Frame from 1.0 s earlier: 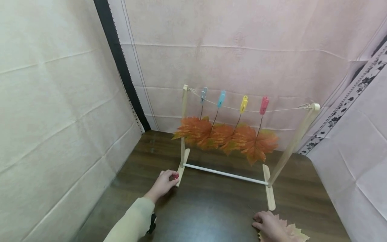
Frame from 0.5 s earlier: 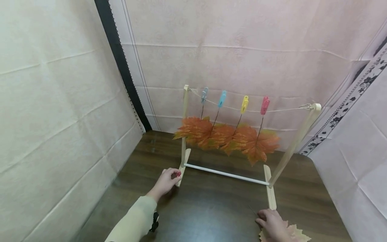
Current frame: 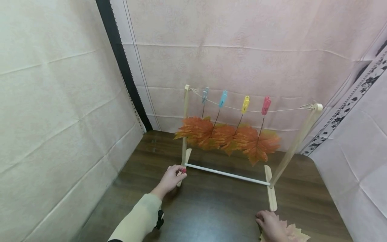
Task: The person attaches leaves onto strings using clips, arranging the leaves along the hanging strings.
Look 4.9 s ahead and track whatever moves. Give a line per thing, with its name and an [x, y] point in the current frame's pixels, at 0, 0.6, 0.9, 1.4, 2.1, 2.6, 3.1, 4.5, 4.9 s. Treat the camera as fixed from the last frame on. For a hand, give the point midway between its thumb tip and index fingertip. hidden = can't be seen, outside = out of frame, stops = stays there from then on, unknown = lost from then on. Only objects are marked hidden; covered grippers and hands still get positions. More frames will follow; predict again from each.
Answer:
red plastic clip: [183, 171] [192, 166] [198, 160] [205, 149] [221, 136] [238, 118] [254, 107] [291, 103] [292, 99]
orange artificial maple leaf: [289, 233] [288, 232] [274, 224] [266, 219] [266, 188] [267, 173] [268, 165] [275, 154] [276, 151]
left hand: [185, 173] [194, 167] [200, 161] [207, 150] [222, 131] [240, 114] [254, 98] [293, 96] [295, 93]
right hand: [256, 220] [256, 217] [252, 205] [254, 188] [261, 168] [269, 155] [276, 146] [282, 130] [283, 127]

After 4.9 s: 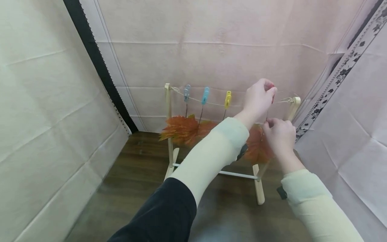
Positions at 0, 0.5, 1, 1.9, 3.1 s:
red plastic clip: [272, 94] [272, 95] [272, 99] [271, 99] [270, 103]
left hand: [275, 88] [275, 92] [274, 95] [272, 95] [236, 87]

